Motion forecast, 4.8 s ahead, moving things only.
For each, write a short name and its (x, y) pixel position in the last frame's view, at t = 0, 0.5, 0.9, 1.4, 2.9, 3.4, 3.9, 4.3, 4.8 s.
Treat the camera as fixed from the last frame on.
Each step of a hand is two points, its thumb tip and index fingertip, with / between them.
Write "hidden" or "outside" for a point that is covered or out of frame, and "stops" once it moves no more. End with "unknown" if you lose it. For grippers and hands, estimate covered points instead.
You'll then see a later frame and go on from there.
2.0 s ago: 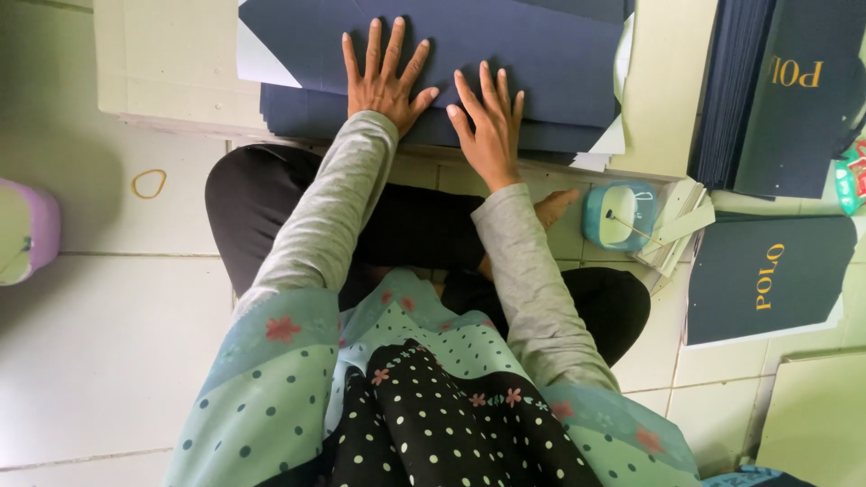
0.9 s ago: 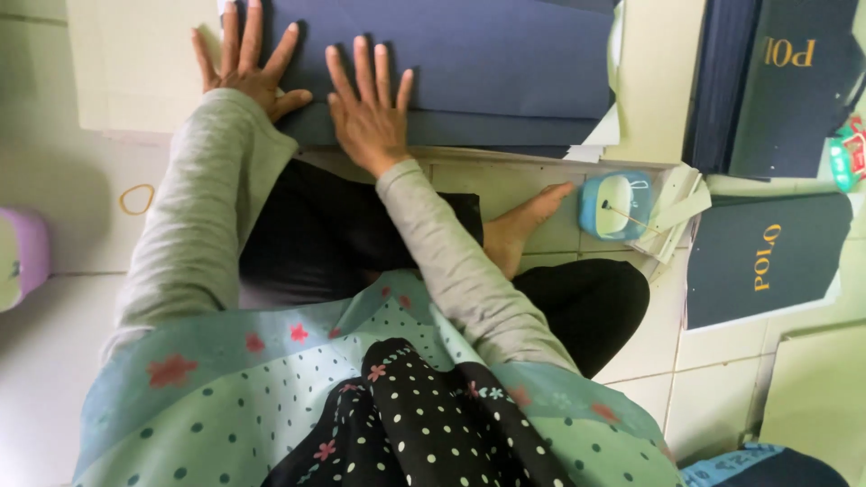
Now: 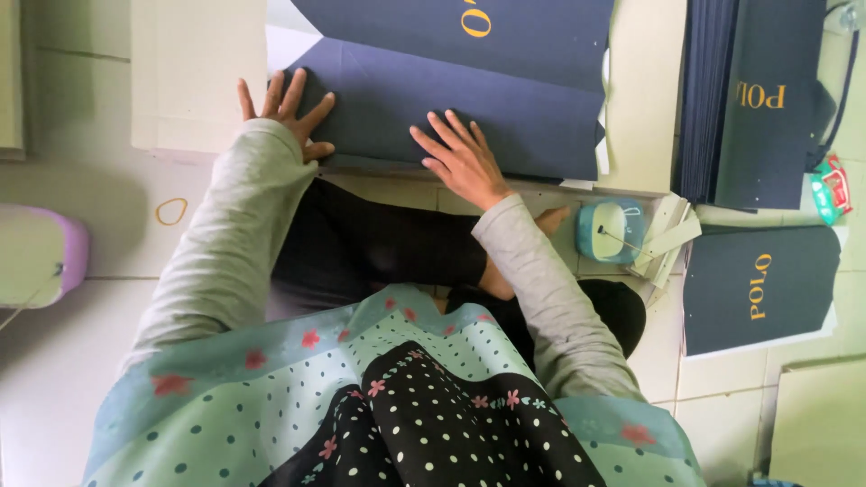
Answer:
navy POLO paper bag: (440, 47) (400, 19) (409, 6) (427, 2) (423, 19) (417, 2) (421, 1) (418, 17) (419, 13)
left hand: (335, 146)/(328, 94) (371, 90)/(363, 43) (379, 97)/(369, 46) (386, 91)/(378, 39) (387, 101)/(386, 49) (385, 102)/(380, 47) (389, 96)/(380, 52) (384, 104)/(380, 49) (385, 104)/(381, 50)
right hand: (430, 161)/(418, 130) (395, 104)/(387, 70) outside outside outside unknown

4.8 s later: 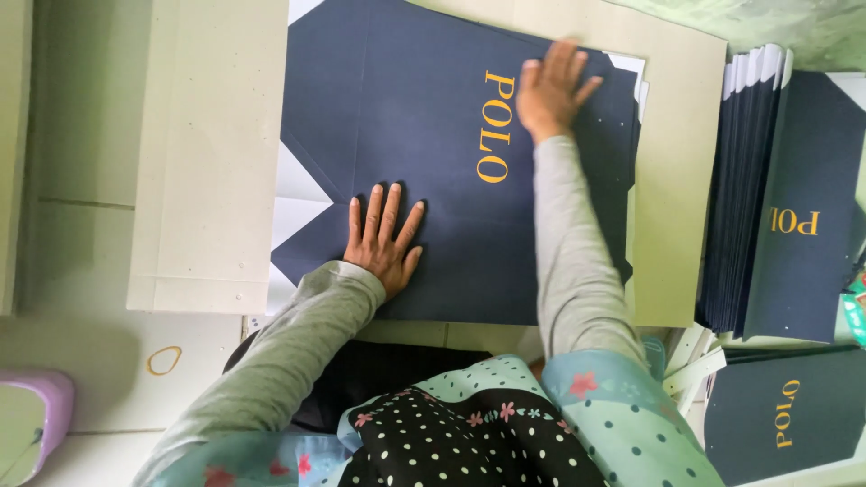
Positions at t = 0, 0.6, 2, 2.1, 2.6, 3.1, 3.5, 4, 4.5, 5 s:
navy POLO paper bag: (457, 162) (439, 162) (458, 199) (458, 196) (452, 175) (466, 185) (462, 193) (456, 194) (466, 224) (464, 224)
left hand: (419, 250)/(418, 202) (411, 242)/(409, 200) (321, 219)/(288, 198) (316, 211)/(297, 197) (306, 200)/(302, 182) (301, 192)/(295, 182) (302, 194)/(292, 192) (319, 174)/(310, 172) (317, 258)/(298, 241) (294, 258)/(298, 228)
right hand: (535, 63)/(563, 39) (579, 217)/(592, 192) (459, 319)/(462, 285) (480, 314)/(478, 285) (588, 224)/(601, 216) (633, 210)/(627, 209) (644, 213)/(671, 199) (457, 207)/(449, 172) (469, 232)/(452, 227) (444, 271)/(424, 261)

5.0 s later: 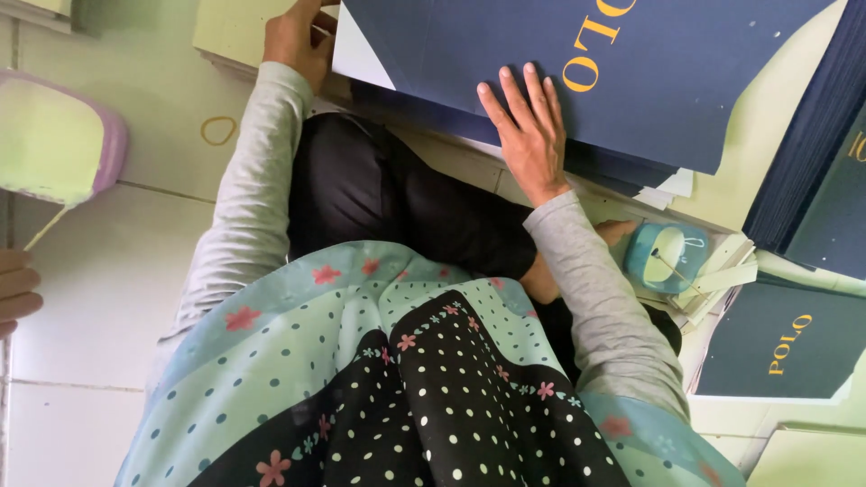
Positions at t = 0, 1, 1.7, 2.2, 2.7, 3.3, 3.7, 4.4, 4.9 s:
navy POLO paper bag: (541, 47) (547, 62) (548, 64) (545, 73) (538, 78) (533, 68) (538, 64) (534, 52) (528, 46)
left hand: (326, 46)/(338, 2) (373, 75)/(391, 53) (362, 79)/(387, 46) (455, 111)/(484, 71) (456, 109)/(483, 73) (502, 124)/(540, 99) (506, 125)/(535, 104) stops
right hand: (496, 110)/(480, 86) (487, 117)/(468, 98) (488, 117)/(469, 98) (506, 127)/(497, 96) (594, 149)/(585, 127) (589, 146)/(579, 125) (623, 155)/(622, 125) (715, 124)/(769, 111) (679, 122)/(733, 98)

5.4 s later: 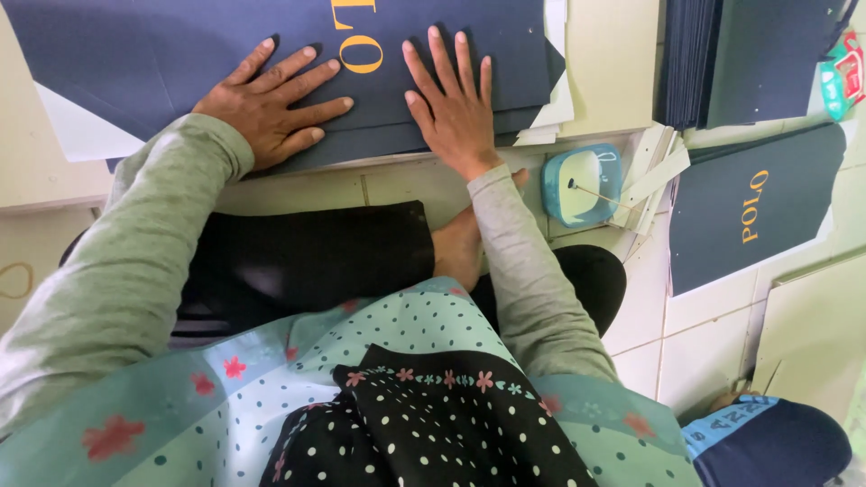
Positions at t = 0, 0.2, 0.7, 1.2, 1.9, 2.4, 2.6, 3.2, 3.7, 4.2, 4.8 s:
right hand: (409, 95)/(408, 51) (471, 82)/(479, 41) (530, 58)/(540, 39) (541, 44)/(553, 13) (543, 41)/(546, 23) (539, 46)/(548, 19) (539, 46)/(551, 18) (546, 44)/(548, 21) (544, 44)/(549, 15) (549, 40)/(551, 16) (544, 27)/(544, 31)

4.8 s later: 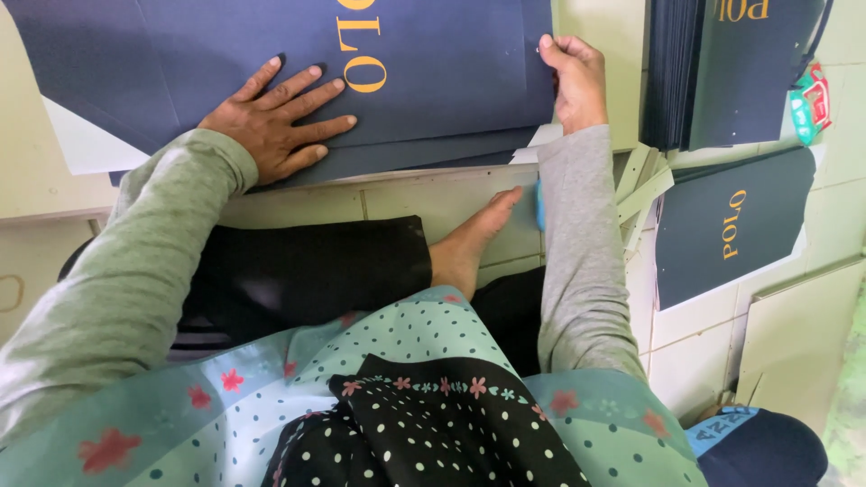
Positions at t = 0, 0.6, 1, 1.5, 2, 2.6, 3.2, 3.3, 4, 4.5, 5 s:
navy POLO paper bag: (314, 47) (313, 45) (314, 42) (316, 35) (313, 26) (316, 27) (320, 32) (323, 34) (347, 35) (366, 31) (371, 23)
left hand: (319, 152)/(346, 118) (319, 152)/(344, 118) (318, 151)/(344, 118) (322, 149)/(349, 115) (320, 148)/(347, 115) (322, 148)/(349, 116) (327, 147)/(348, 114) (287, 139)/(298, 86) outside (222, 3)/outside outside
right hand: (542, 43)/(542, 47) (544, 43)/(544, 43) (553, 39)/(553, 40) (541, 35)/(542, 35) outside outside (377, 115)/(380, 67) (378, 124)/(387, 73) (390, 141)/(371, 109) (440, 114)/(422, 82) (433, 86)/(442, 53)

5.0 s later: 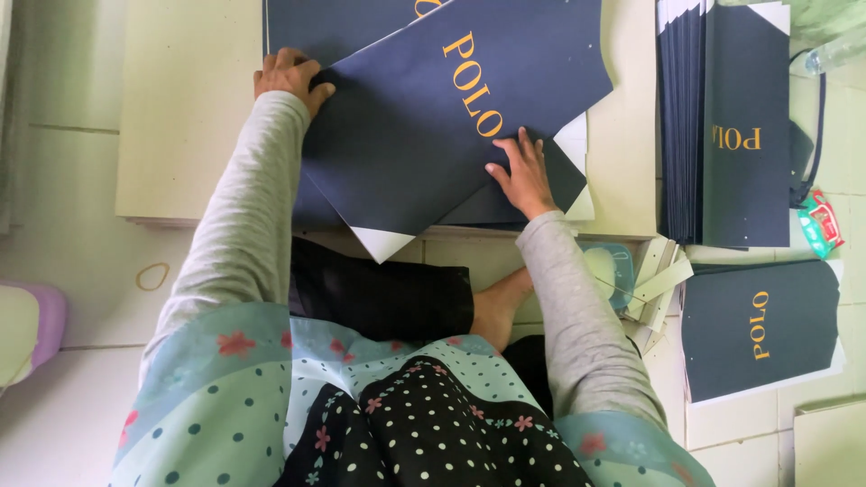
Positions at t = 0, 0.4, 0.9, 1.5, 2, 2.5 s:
navy POLO paper bag: (447, 119) (464, 114) (462, 104) (456, 116) (458, 127) (462, 123)
left hand: (327, 90)/(316, 70) (390, 193)/(361, 157) (527, 234)/(483, 217) (340, 115)/(324, 65) (271, 83)/(250, 76) (279, 70)/(259, 70)
right hand: (489, 167)/(499, 143) (518, 120)/(522, 97) (457, 89)/(436, 96) (441, 146)/(424, 107) (404, 179)/(396, 143) (405, 178)/(392, 145)

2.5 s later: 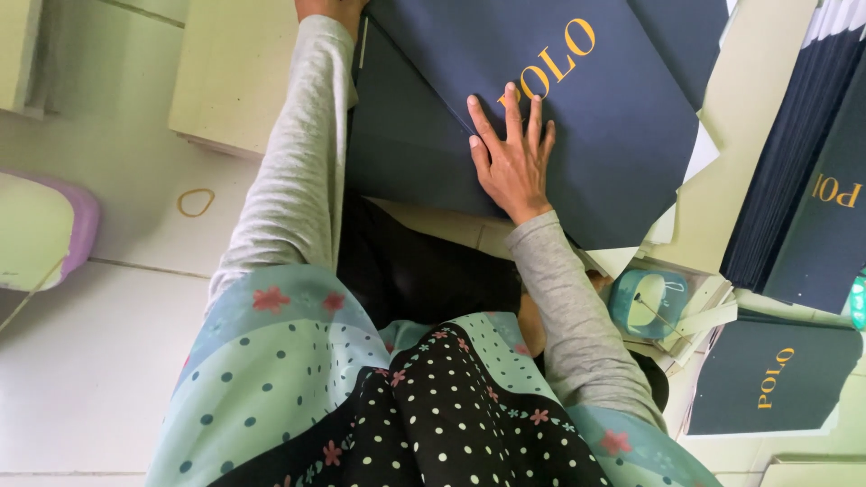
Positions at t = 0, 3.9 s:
navy POLO paper bag: (548, 95) (528, 122)
left hand: outside (412, 53)/(401, 23)
right hand: (474, 140)/(472, 101) (554, 237)/(552, 200)

